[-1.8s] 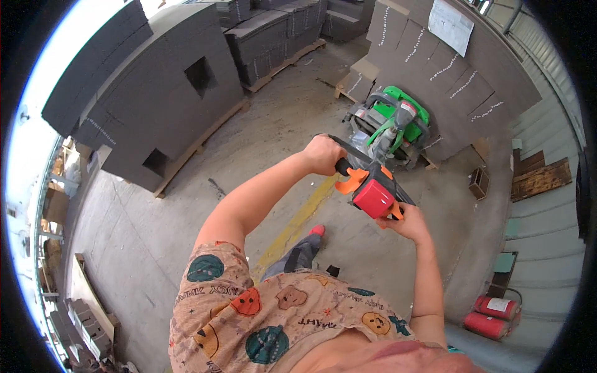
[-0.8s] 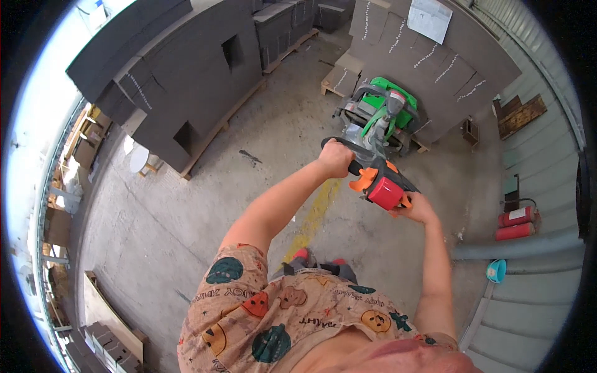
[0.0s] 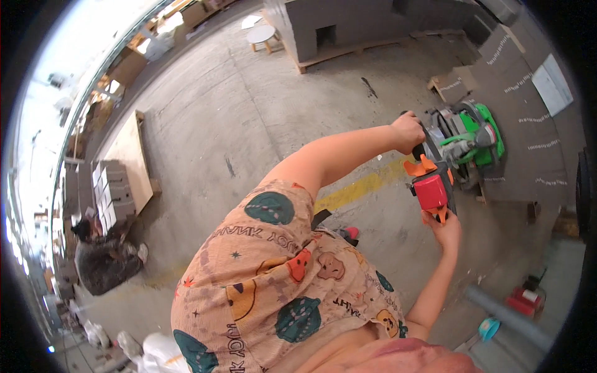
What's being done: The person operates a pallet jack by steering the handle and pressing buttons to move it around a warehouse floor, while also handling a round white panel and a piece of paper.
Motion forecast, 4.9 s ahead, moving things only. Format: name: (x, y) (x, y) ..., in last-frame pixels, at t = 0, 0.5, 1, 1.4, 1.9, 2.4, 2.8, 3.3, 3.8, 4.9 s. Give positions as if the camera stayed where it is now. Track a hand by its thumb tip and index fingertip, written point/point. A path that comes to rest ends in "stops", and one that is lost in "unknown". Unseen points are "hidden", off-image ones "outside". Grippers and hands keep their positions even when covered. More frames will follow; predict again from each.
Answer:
green electric pallet jack: (465, 142) (459, 143) (459, 148) (459, 162) (455, 175) (449, 181) (443, 185) (434, 202) stops
pallet stacked with tall gray panels: (524, 126) (528, 134) (529, 137) (531, 155) (522, 167) (521, 171) (519, 165) stops
left hand: (406, 146)/(411, 145) (415, 174)/(419, 172) (390, 161)/(396, 159) (378, 182)/(385, 179) (396, 242)/(402, 238) (399, 249)/(407, 243) (383, 230)/(409, 209) (250, 209)/(243, 207) (293, 194)/(290, 194) (269, 128)/(265, 133)
right hand: (424, 214)/(438, 212) (428, 244)/(439, 240) (406, 244)/(421, 239) (391, 266)/(408, 262) (402, 313)/(411, 306) (405, 322)/(415, 310) (473, 319)/(480, 317) (442, 252)/(446, 254) (414, 228)/(417, 231) (393, 137)/(396, 141)

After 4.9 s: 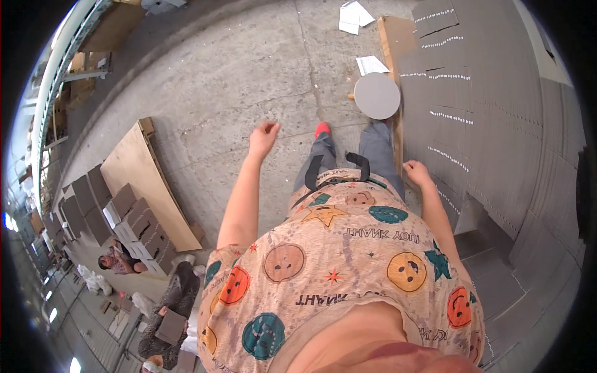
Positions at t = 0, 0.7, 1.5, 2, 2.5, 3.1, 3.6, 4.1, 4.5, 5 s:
round white stool with wooden legs: (377, 96) (377, 96) (339, 87) (357, 129) (294, 117) (337, 108) (327, 119) (295, 163) (335, 207) (359, 204)
white printed paper sheet: (371, 64) (371, 64) (370, 79) (382, 104) (366, 80) (280, 66) (285, 169) (233, 121) (175, 119) (142, 135)
left hand: (279, 126)/(273, 126) (306, 214)/(299, 215) (313, 124)/(301, 125) (360, 169)/(352, 166) (305, 131)/(295, 136) (337, 112)/(327, 115) (320, 110)/(315, 114) (303, 158)/(302, 160) (344, 201)/(346, 204) (359, 186)/(367, 187)
right hand: (404, 165)/(405, 166) (387, 136)/(388, 137) (396, 110)/(401, 109) (407, 143)/(410, 143) (382, 94)/(381, 90) (323, 61)/(317, 54) (320, 83)/(309, 74) (256, 60)/(258, 55) (205, 78)/(208, 73) (180, 99)/(184, 94)

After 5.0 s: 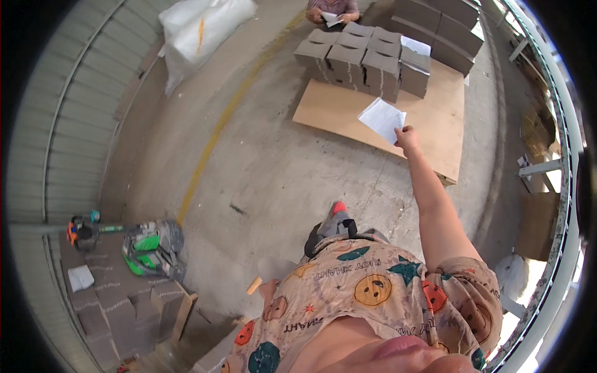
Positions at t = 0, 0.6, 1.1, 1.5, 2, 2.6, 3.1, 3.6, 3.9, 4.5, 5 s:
round white stool with wooden legs: (261, 287) (288, 225) (338, 211) (339, 233) (322, 225) (321, 89) (330, 74) (351, 75) (148, 163) stops
white printed paper sheet: (382, 119) (380, 62) (379, 50) (379, 40) (363, 35) stops
left hand: (276, 281)/(274, 286) (284, 229)/(280, 234) (336, 207)/(331, 209) (338, 224)/(332, 227) (321, 209)/(316, 212) (326, 69)/(310, 72) (333, 60)/(319, 58) (350, 87)/(342, 78) (366, 105)/(357, 96) (293, 317)/(294, 320) (272, 287)/(276, 291)
right hand: (394, 127)/(398, 131) (389, 111)/(392, 115) (390, 103)/(392, 106) (393, 90)/(399, 96) (365, 224)/(370, 223) (397, 244)/(399, 246) (389, 265)/(390, 267) (408, 230)/(411, 231) (385, 143)/(385, 144) (397, 240)/(398, 236) (288, 202)/(293, 200)

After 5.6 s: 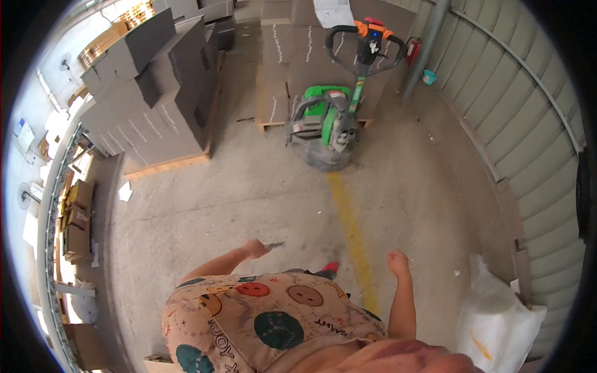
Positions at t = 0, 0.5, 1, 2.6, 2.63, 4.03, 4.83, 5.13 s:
green electric pallet jack: (328, 126) (328, 126) (333, 164) (355, 158) (356, 156) (242, 172) (255, 183) (261, 197)
pallet stacked with tall gray panels: (322, 56) (322, 56) (322, 56) (375, 83) (378, 79) (274, 119) (256, 120) (254, 136)
left hand: (265, 250)/(257, 254) (323, 234)/(318, 239) (315, 352)/(315, 355) (343, 327)/(342, 330) (343, 329)/(342, 332) (256, 275)/(252, 275) (299, 286)/(294, 284) (323, 298)/(319, 293)
right hand: (382, 255)/(384, 256) (410, 76)/(408, 76) (399, 73)/(399, 71) (371, 158)/(371, 151) (372, 157)/(372, 150) (323, 252)/(321, 231) (363, 258)/(357, 239) (384, 260)/(375, 246)

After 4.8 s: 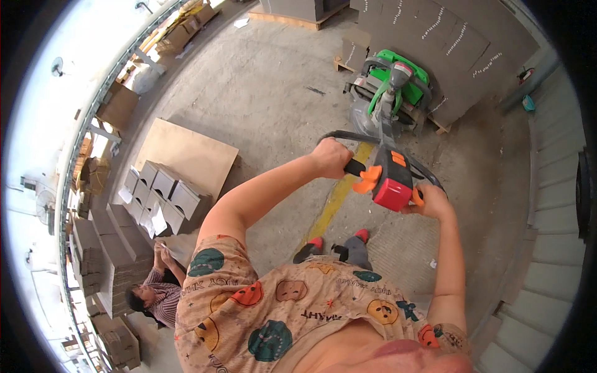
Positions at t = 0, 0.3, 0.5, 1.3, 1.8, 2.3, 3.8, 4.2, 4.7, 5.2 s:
green electric pallet jack: (389, 91) (373, 108) (361, 114) (370, 122) (357, 145) (389, 132) (312, 137) (330, 156) (355, 168) (432, 182)
pallet stacked with tall gray panels: (438, 47) (426, 52) (417, 49) (420, 54) (414, 66) (440, 91) (369, 63) (393, 76) (443, 75) (467, 98)
left hand: (341, 169)/(340, 163) (344, 198)/(347, 190) (337, 201)/(340, 194) (360, 224)/(362, 215) (350, 254)/(360, 244) (365, 220)/(370, 202) (311, 175)/(292, 164) (314, 163)/(294, 165) (295, 87)/(286, 89) (362, 100)/(349, 101)
right hand: (404, 214)/(417, 198) (412, 238)/(420, 221) (409, 240)/(416, 221) (432, 257)/(438, 240) (428, 284)/(433, 270) (437, 257)/(441, 236) (376, 226)/(371, 243) (352, 244)/(339, 255) (283, 188)/(268, 214) (370, 208)/(352, 233)

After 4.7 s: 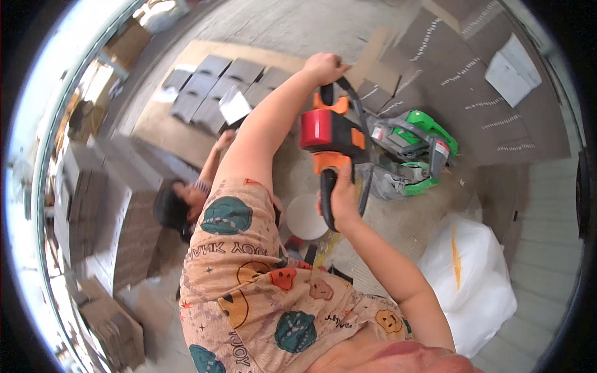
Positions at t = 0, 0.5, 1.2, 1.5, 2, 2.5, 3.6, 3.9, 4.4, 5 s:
green electric pallet jack: (406, 154) (455, 174) (465, 162) (437, 169) (472, 159) (433, 140) (417, 158) (422, 147) (408, 140) (406, 134)
pallet stacked with tall gray panels: (471, 89) (497, 123) (472, 75) (434, 63) (453, 70) (384, 53) (353, 62) (337, 52) (298, 54) (282, 57)
left hand: (352, 70)/(338, 69) (406, 95)/(392, 93) (434, 147)/(419, 141) (426, 195)/(406, 186) (457, 168)/(438, 162) (430, 149)/(405, 144) (426, 240)/(395, 214) (434, 231)/(401, 208) (416, 264)/(399, 237) (419, 239)/(396, 217)
right hand: (348, 164)/(324, 187) (415, 189)/(394, 210) (449, 227)/(448, 231) (432, 258)/(430, 259) (466, 234)/(459, 242) (448, 217)/(444, 224) (451, 266)/(452, 258) (461, 251)/(465, 251) (457, 263)/(462, 261) (467, 261)/(473, 247)

